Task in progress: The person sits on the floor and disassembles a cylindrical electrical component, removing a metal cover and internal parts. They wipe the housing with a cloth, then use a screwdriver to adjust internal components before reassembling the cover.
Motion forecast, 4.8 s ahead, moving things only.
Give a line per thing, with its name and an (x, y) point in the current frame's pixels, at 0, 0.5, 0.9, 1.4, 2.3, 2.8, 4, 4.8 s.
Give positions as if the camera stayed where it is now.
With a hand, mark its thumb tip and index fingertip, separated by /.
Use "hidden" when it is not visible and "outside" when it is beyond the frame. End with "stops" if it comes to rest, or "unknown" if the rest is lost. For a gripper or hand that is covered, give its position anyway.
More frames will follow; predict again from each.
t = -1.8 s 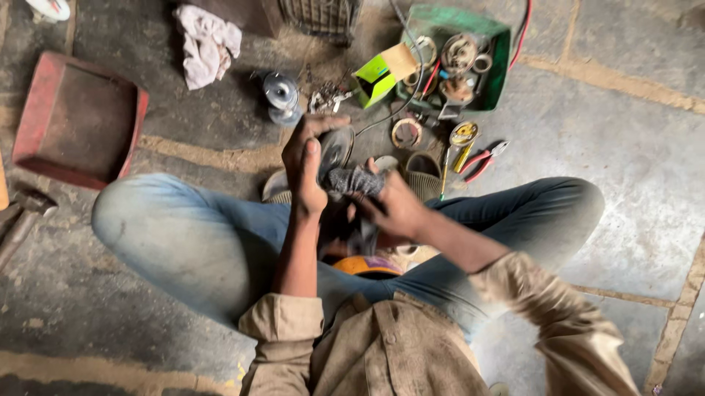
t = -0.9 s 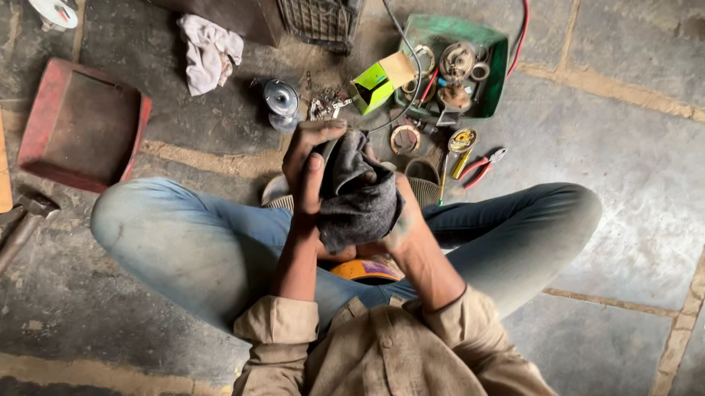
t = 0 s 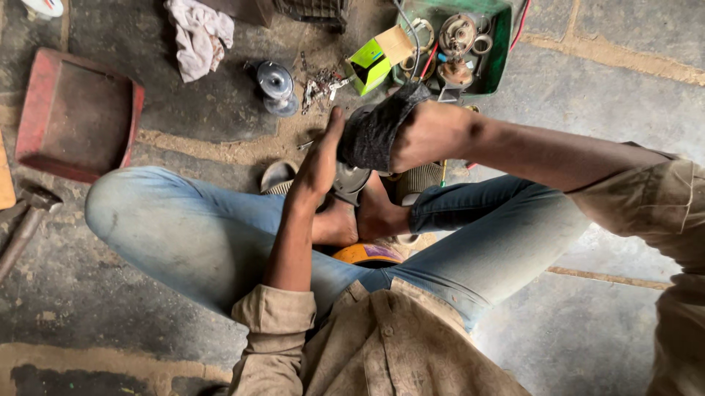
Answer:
black round horn housing: (351, 171) (331, 139) (336, 223) (324, 176) (327, 175) (336, 172) (319, 169) (349, 184)
dark grey cloth: (380, 130) (373, 202) (426, 205) (452, 172) (432, 197) (390, 200) (426, 175) (437, 153)
left hand: (332, 110)/(354, 115) (297, 128)/(334, 103) (312, 265)/(368, 165) (274, 196)/(327, 131) (269, 194)/(335, 132) (324, 196)/(354, 139) (307, 138)/(340, 132) (360, 166)/(375, 154)
right hand: (413, 139)/(415, 141) (413, 174)/(398, 156) (440, 177)/(417, 169) (474, 166)/(457, 156) (385, 192)/(387, 162) (365, 236)/(354, 189) (480, 167)/(441, 150) (472, 154)/(438, 153)

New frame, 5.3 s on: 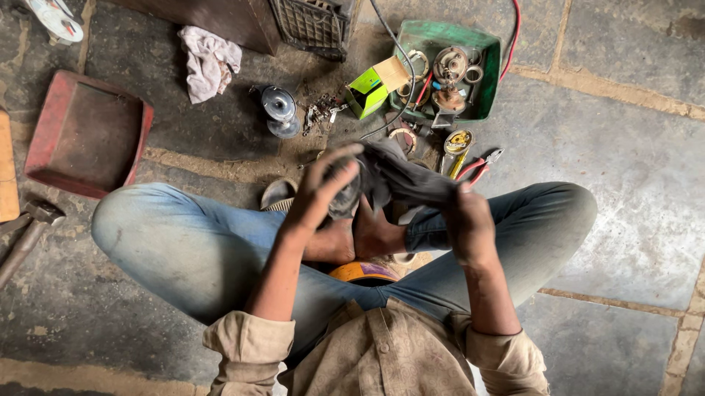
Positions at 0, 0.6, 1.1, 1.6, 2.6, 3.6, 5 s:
black round horn housing: (343, 191) (318, 189) (334, 195) (332, 183) (362, 179) (359, 195) (363, 204)
dark grey cloth: (402, 178) (448, 225) (434, 199) (437, 207) (452, 227) (396, 248) (416, 254)
left hand: (354, 170)/(361, 151) (294, 150)/(333, 160) (309, 159)/(342, 163) (316, 159)/(349, 144) (349, 175)/(376, 148) (312, 200)/(375, 157) (356, 214)/(377, 174)
right hand: (470, 184)/(434, 181) (535, 199)/(512, 181) (402, 193)/(410, 162) (415, 210)/(414, 183) (435, 220)/(426, 192) (362, 264)/(353, 232) (373, 272)/(361, 258)

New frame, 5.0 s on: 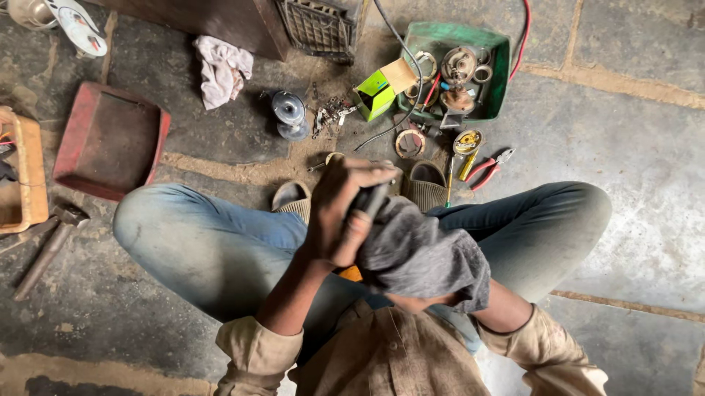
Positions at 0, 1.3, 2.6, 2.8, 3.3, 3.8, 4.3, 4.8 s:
black round horn housing: (368, 205) (323, 182) hidden hidden (370, 238) (345, 197) stops
dark grey cloth: (424, 255) (453, 241) (405, 211) (393, 246) (421, 273) (423, 225) (407, 224) (404, 207)
left hand: (360, 214)/(382, 175) (240, 164)/(315, 134) (391, 246)/(369, 177) (384, 253)/(362, 183) (322, 285)/(299, 216) (293, 200)/(340, 154) (323, 196)/(356, 162) (326, 186)/(361, 160)
right hand: (381, 273)/(369, 258) (429, 235)/(419, 213) (407, 205)/(396, 203) (395, 215)/(389, 229) (407, 226)/(391, 228) (414, 238)/(414, 216) (376, 261)/(385, 223) (383, 242)/(373, 214)

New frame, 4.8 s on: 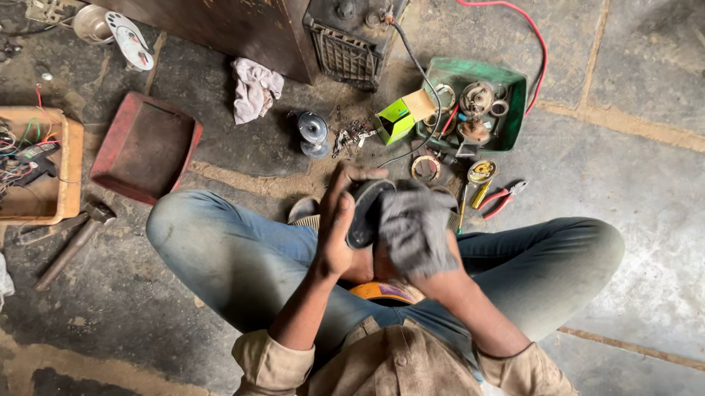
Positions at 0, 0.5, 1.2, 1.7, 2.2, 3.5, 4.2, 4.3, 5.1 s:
black round horn housing: (368, 213) (353, 211) (379, 223) (361, 211) (381, 201) (375, 213) (378, 217) (380, 218) (369, 204)
dark grey cloth: (416, 229) (464, 252) (439, 251) (472, 246) (392, 258) (432, 260) (411, 265) (417, 267) (380, 284)
left hand: (346, 201)/(380, 180) (312, 194)/(359, 172) (368, 227)/(394, 193) (303, 189)/(363, 173) (360, 191)/(392, 177) (320, 179)/(380, 177) (359, 201)/(394, 190) (339, 193)/(395, 184) (356, 192)/(359, 162)
right hand: (393, 262)/(386, 234) (409, 243)/(423, 232) (431, 238)/(418, 217) (475, 223)/(468, 204) (367, 289)/(353, 264) (400, 254)/(403, 237) (405, 259)/(395, 246) (402, 259)/(395, 238) (389, 268)/(376, 249)

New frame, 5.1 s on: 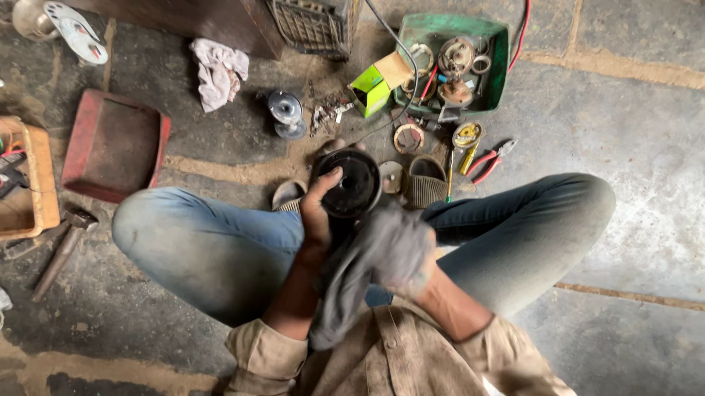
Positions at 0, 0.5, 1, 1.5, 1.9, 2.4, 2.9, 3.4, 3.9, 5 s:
black round horn housing: (348, 184) (341, 189) (345, 190) (357, 188) (317, 173) (337, 179) (334, 179) (340, 180) (360, 182) (293, 179)
dark grey cloth: (372, 262) (388, 230) (375, 225) (379, 248) (416, 236) (369, 229) (394, 230) (423, 218) (387, 215) (487, 152)
left hand: (332, 173)/(333, 141) (332, 179)/(331, 148) (321, 157)/(335, 156) (350, 171)/(350, 143) (309, 162)/(303, 136) (336, 173)/(339, 160) (301, 169)/(326, 147) (303, 155)/(336, 140) (351, 174)/(369, 158) (328, 149)/(309, 151)
right hand: (380, 245)/(365, 227) (358, 242)/(358, 209) (344, 229)/(347, 189) (356, 257)/(359, 216) (379, 242)/(384, 199) (345, 245)/(341, 206) (374, 262)/(370, 227) (392, 202)/(388, 180) (358, 222)/(355, 205) (468, 152)/(475, 144)

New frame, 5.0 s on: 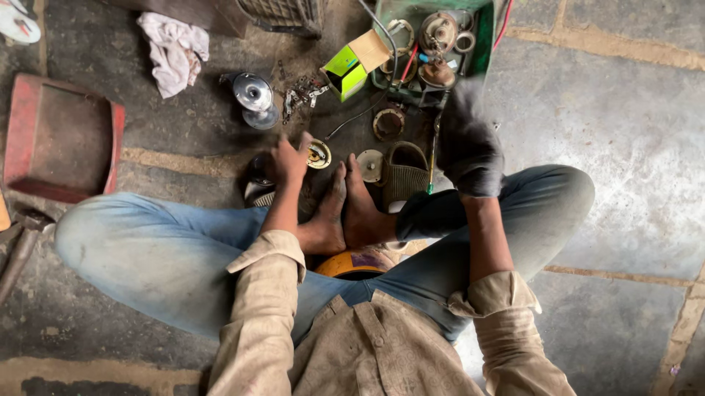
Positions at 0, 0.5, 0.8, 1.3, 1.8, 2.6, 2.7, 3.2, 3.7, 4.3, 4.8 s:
dark grey cloth: (470, 143) (443, 182) (437, 179) (415, 174) stops
brass horn body with internal contacts: (316, 154) (299, 111) (233, 93) (243, 127) (262, 124) (306, 142) (310, 144) (288, 137) (284, 143) (297, 136) (292, 134)
left hand: (305, 133)/(284, 135) (296, 101)/(276, 93) (221, 88)/(231, 63) (229, 116)/(257, 100) (271, 119)/(299, 97) (307, 131)/(320, 114) (315, 136)/(317, 116) (301, 129)/(300, 109) (290, 123)/(299, 115) (293, 113)/(305, 107) (312, 125)/(306, 107)
right hand: (450, 136)/(458, 127) (430, 189)/(432, 185) (428, 177)/(424, 166) (315, 167)/(308, 145) (301, 142)/(300, 111) (345, 141)/(341, 119) (340, 146)/(336, 122) (318, 161)/(319, 110) (313, 164)/(311, 115) (342, 166)/(340, 116) (330, 163)/(328, 117)

